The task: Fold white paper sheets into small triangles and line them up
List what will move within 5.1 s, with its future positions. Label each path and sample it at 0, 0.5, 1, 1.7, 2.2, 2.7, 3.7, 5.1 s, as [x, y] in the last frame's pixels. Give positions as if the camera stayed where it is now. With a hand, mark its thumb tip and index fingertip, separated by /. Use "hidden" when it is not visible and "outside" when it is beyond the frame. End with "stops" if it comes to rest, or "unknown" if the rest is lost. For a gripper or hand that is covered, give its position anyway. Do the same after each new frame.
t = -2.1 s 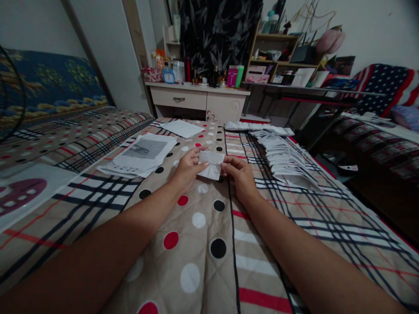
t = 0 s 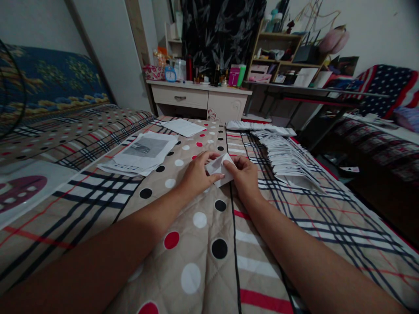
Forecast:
folded white paper: [221, 169] [220, 172] [217, 175] [221, 177] [215, 169] [214, 169] stops
left hand: [222, 175]/[220, 156] [216, 164]/[215, 164] [216, 164]/[220, 164] [221, 173]/[220, 163] [214, 166]/[213, 155] [213, 166]/[212, 156] [204, 175]/[208, 177] [210, 181]/[203, 176]
right hand: [224, 161]/[226, 163] [220, 163]/[226, 168] [219, 166]/[225, 170] [227, 162]/[226, 167] [226, 162]/[224, 159] [222, 167]/[227, 164] [224, 179]/[218, 178] [212, 178]/[218, 175]

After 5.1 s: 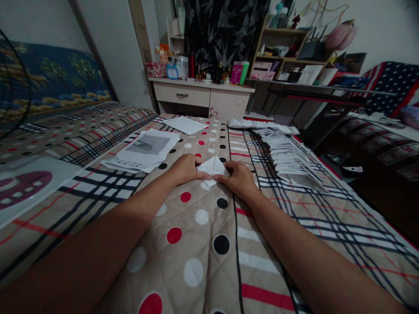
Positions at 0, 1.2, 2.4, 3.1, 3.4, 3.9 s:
left hand: [212, 178]/[205, 173] [205, 173]/[208, 173] [209, 169]/[202, 167] [218, 171]/[215, 176] [225, 180]/[219, 178] [219, 169]/[218, 169]
right hand: [214, 176]/[220, 172] [227, 175]/[224, 173] [220, 171]/[225, 170] [218, 167]/[222, 169] [220, 167]/[224, 171] [218, 166]/[222, 163]

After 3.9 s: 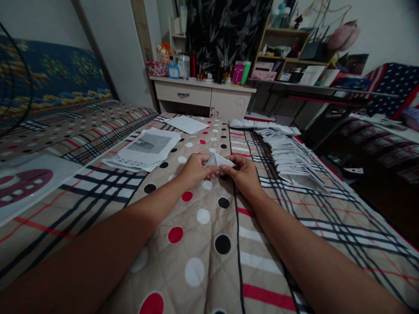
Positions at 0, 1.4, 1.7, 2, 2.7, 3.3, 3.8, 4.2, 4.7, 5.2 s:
folded white paper: [219, 160] [217, 159] [216, 160] [214, 158] [211, 168] [227, 168] [217, 159] [215, 161] [221, 157] [213, 164]
left hand: [220, 169]/[220, 168] [220, 165]/[220, 153] [221, 166]/[222, 153] [217, 164]/[220, 149] [211, 169]/[216, 169] [228, 183]/[230, 165] [225, 166]/[216, 165] [223, 166]/[218, 155] [226, 167]/[219, 167] [218, 155]/[213, 169]
right hand: [219, 166]/[223, 163] [229, 159]/[229, 157] [227, 159]/[228, 157] [225, 160]/[225, 158] [214, 166]/[219, 171] [230, 165]/[232, 170] [225, 156]/[227, 170] [221, 160]/[223, 164] [229, 156]/[231, 161] [215, 169]/[223, 178]

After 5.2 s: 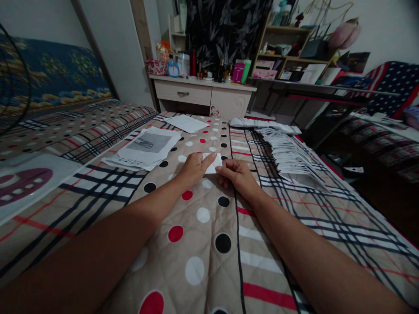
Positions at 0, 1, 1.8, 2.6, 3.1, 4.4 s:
left hand: [218, 153]/[213, 168] [218, 161]/[217, 166] [219, 160]/[222, 162] [213, 159]/[215, 157] [204, 167]/[208, 165] [212, 162]/[213, 162]
right hand: [215, 168]/[223, 177] [220, 163]/[224, 167] [224, 161]/[223, 162] [225, 161]/[220, 161] [225, 163]/[224, 158] [223, 165]/[222, 165]

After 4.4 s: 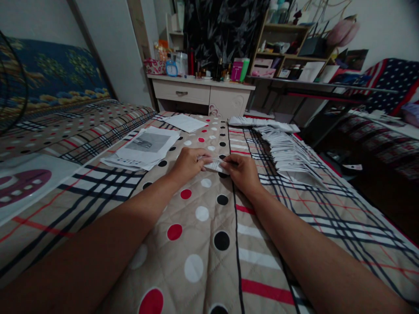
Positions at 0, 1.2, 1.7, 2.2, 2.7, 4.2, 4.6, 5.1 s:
folded white paper: [216, 166] [218, 167] [214, 164] [242, 184] [219, 163] [291, 173] [299, 177] [299, 177]
left hand: [211, 161]/[212, 161] [206, 166]/[212, 167] [199, 162]/[212, 159] [203, 163]/[211, 162] [207, 152]/[210, 148] [210, 164]/[213, 165] [203, 159]/[207, 159] [153, 162]/[154, 155]
right hand: [222, 164]/[221, 164] [226, 167]/[223, 166] [228, 166]/[226, 168] [259, 187]/[258, 195] [237, 166]/[236, 170] [296, 180]/[295, 188] [215, 170]/[212, 171] [216, 172]/[211, 171]

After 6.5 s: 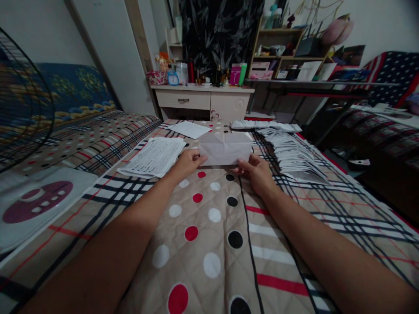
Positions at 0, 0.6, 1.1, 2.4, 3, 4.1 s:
white sheet with gray printed picture: [225, 149] [221, 163] [222, 169] [214, 176] [208, 168] [220, 170]
left hand: [211, 158]/[209, 159] [207, 169]/[202, 148] [213, 169]/[215, 155] [208, 152]/[203, 163] [200, 154]/[198, 148] [215, 178]/[215, 169]
right hand: [237, 160]/[239, 157] [238, 167]/[246, 154] [242, 168]/[240, 153] [237, 164]/[236, 162] [230, 180]/[215, 174] [236, 169]/[230, 159]

